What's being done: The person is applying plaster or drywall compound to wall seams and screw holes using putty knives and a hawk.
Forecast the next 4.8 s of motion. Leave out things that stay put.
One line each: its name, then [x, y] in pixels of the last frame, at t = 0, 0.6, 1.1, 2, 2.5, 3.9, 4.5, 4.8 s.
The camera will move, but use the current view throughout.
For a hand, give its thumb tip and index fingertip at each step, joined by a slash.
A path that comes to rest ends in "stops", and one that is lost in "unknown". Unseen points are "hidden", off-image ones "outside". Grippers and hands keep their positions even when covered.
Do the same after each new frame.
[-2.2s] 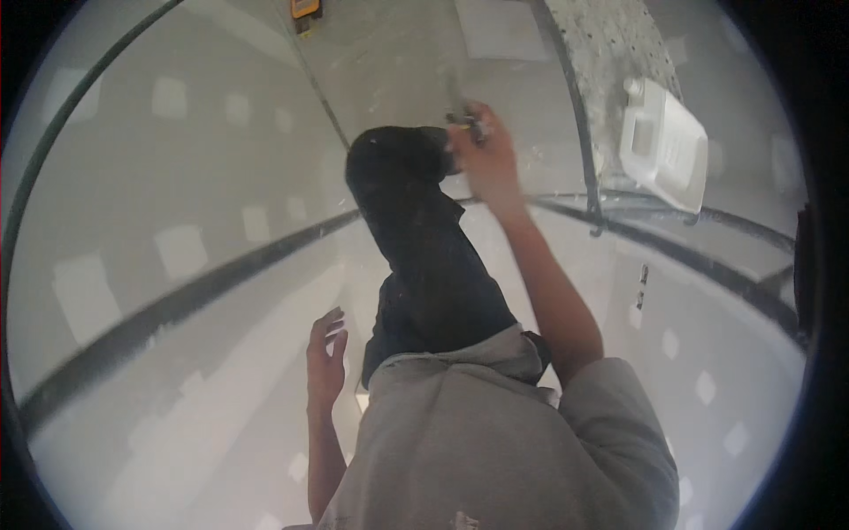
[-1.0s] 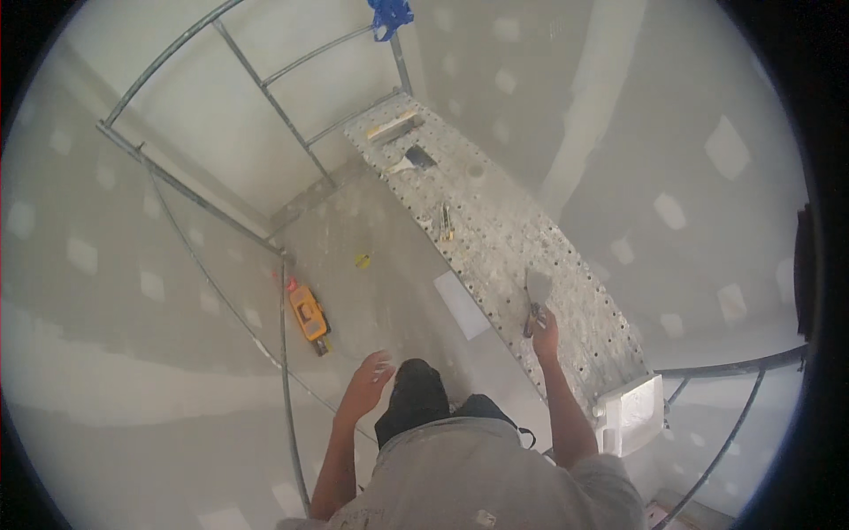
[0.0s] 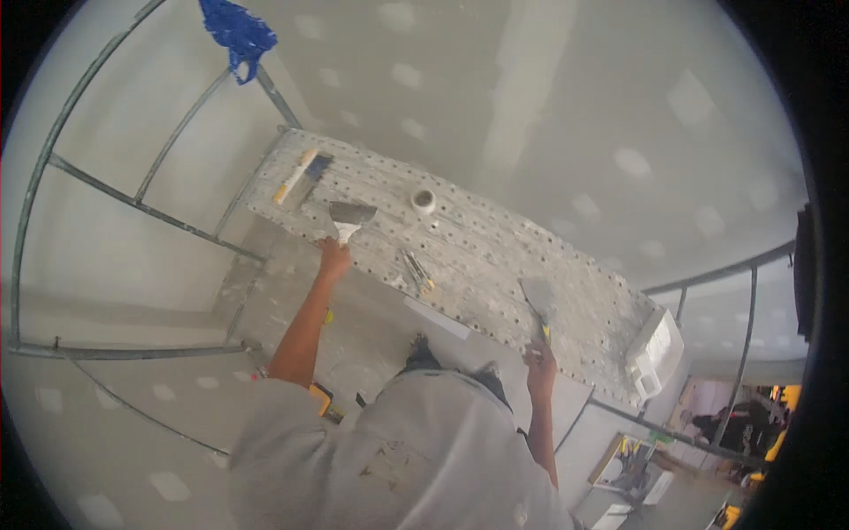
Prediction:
putty knife with yellow and black handle: [541, 309] [541, 309] [541, 309] [491, 326] [498, 343] [482, 333] stops
wide taping knife with white handle: [349, 223] [614, 353] [581, 343] [508, 348] [503, 330] [491, 351] [494, 318] [494, 318]
left hand: [344, 250]/[332, 237] [551, 349]/[539, 353] [540, 337]/[531, 342] [492, 349]/[493, 349] [504, 353]/[506, 349] [488, 352]/[490, 348] [492, 343]/[489, 330] [497, 346]/[487, 330]
right hand: [530, 349]/[532, 341] [587, 360]/[595, 349] [574, 363]/[578, 343] [507, 368]/[504, 350] [501, 348]/[501, 329] [492, 369]/[492, 349] [493, 336]/[494, 316] [490, 340]/[492, 319]

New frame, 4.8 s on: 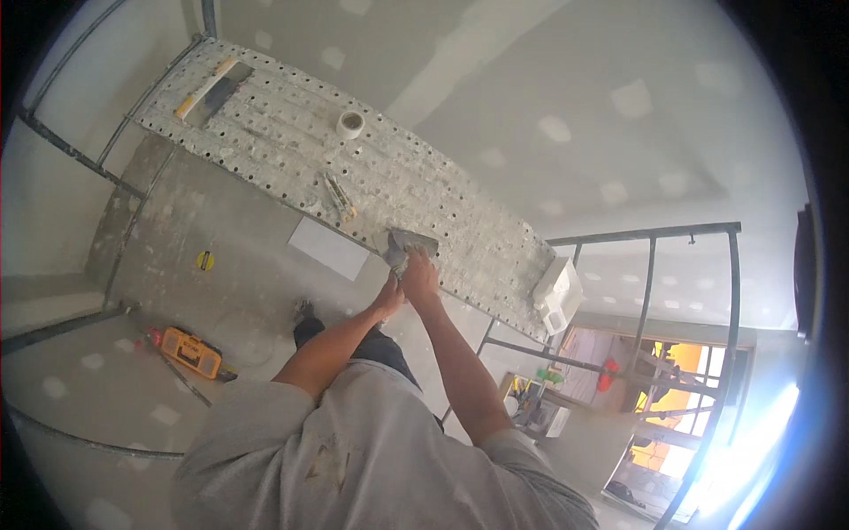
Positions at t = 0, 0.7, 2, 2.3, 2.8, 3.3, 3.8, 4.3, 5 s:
putty knife with yellow and black handle: [395, 261] [398, 261] [345, 257] [385, 262] [435, 255] [457, 248] [473, 365] [461, 423] [462, 439]
wide taping knife with white handle: [415, 249] [416, 251] [453, 269] [449, 266] [456, 274] [483, 265] [484, 266] [466, 248] [491, 271]
left hand: [410, 280]/[394, 265] [417, 285]/[406, 262] [347, 277]/[344, 277] [379, 281]/[377, 272] [428, 263]/[438, 250] [454, 272]/[447, 253] [468, 332]/[464, 325] [455, 260]/[450, 238] [466, 268]/[468, 261]
right hand: [409, 271]/[410, 250] [404, 271]/[405, 252] [453, 293]/[459, 275] [445, 300]/[461, 287] [441, 301]/[453, 291] [460, 290]/[478, 282] [477, 368]/[473, 361] [460, 419]/[465, 417] [463, 440]/[467, 438]

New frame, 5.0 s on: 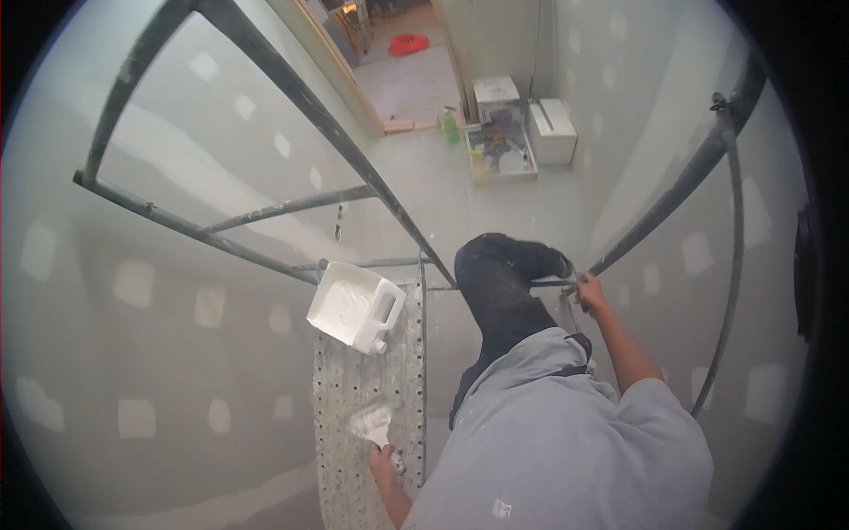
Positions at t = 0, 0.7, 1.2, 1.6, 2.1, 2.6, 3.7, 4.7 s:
putty knife with yellow and black handle: [578, 280] [551, 249] [579, 202] [451, 101] [353, 134] [312, 135] [337, 214] [353, 315]
wide taping knife with white handle: [377, 431] [481, 198] [411, 148] [380, 153] [337, 171] [310, 148] [361, 210] [381, 236]
left hand: [390, 443]/[383, 432] [481, 229]/[476, 225] [420, 171]/[419, 175] [391, 175]/[390, 179] [358, 192]/[358, 194] [333, 171]/[336, 175] [386, 225]/[391, 234] [394, 250]/[396, 254]
right hand: [579, 282]/[576, 272] [551, 247]/[550, 246] [569, 200]/[568, 198] [458, 96]/[450, 100] [359, 125]/[347, 133] [319, 132]/[310, 142] [343, 203]/[336, 214] [350, 309]/[352, 320]

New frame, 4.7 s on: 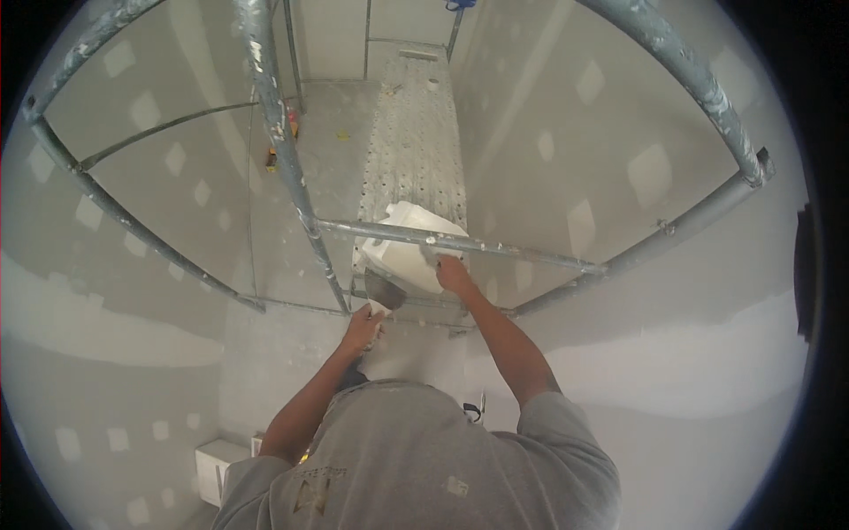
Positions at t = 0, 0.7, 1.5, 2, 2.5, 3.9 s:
putty knife with yellow and black handle: [436, 261] [431, 269] [441, 283] [464, 292] [467, 323] [476, 462]
wide taping knife with white handle: [381, 299] [389, 288] [404, 274] [406, 287] [406, 284] [449, 401]
left hand: [382, 310]/[384, 310] [387, 297]/[387, 299] [396, 277]/[403, 277] [392, 297]/[398, 297] [398, 304]/[399, 285] [431, 391]/[437, 398]
right hand: [439, 266]/[438, 258] [431, 268]/[430, 269] [469, 300]/[452, 286] [490, 311]/[472, 297] [473, 333]/[470, 323] [458, 480]/[471, 468]

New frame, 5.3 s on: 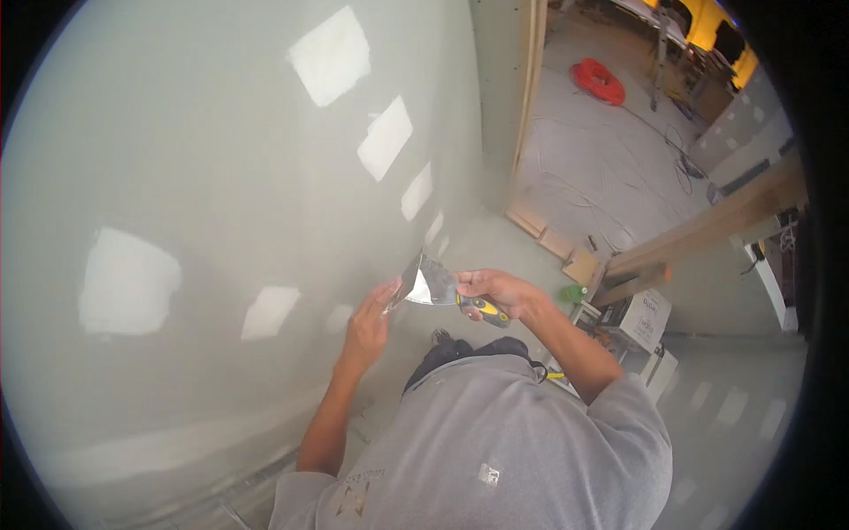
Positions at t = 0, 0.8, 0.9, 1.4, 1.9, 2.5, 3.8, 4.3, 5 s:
putty knife with yellow and black handle: [454, 294] outside outside outside outside hidden hidden outside [482, 68]
wide taping knife with white handle: [402, 288] [415, 268] [418, 264] [409, 280] [402, 303] [400, 277] [405, 278] [403, 286] [418, 236]
left hand: [387, 311]/[397, 281] [417, 286]/[413, 276] [420, 281]/[416, 272] [412, 300]/[405, 293] [405, 320]/[398, 313] [405, 296]/[398, 291] [408, 297]/[402, 288] [404, 304]/[397, 294] [419, 250]/[418, 244]
right hand: [460, 286]/[443, 285] outside outside outside [470, 13]/outside unknown

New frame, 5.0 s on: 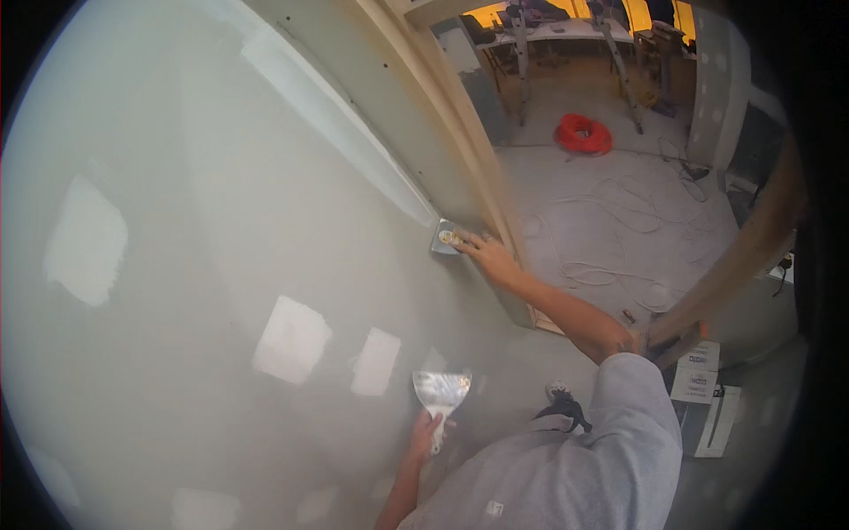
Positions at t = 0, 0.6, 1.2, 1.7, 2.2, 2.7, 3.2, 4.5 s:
putty knife with yellow and black handle: [452, 240] [518, 314] [530, 339] [462, 197] [383, 144] [448, 247] [432, 223] [470, 262]
wide taping knife with white handle: [440, 401] [459, 359] [471, 354] [470, 371] [459, 414] [454, 437] [455, 426] [467, 391]
left hand: [442, 414]/[443, 408] [453, 376]/[459, 366] [469, 363]/[474, 340] [465, 388]/[459, 376] [458, 432]/[455, 423] [453, 452]/[452, 449] [452, 441]/[450, 436] [468, 402]/[470, 397]
right hand: [487, 255]/[456, 240] [555, 318]/[523, 317] [534, 334]/[515, 331] [486, 225]/[467, 191] [420, 170]/[389, 140] [473, 264]/[452, 244] [468, 246]/[437, 223] [504, 276]/[477, 262]

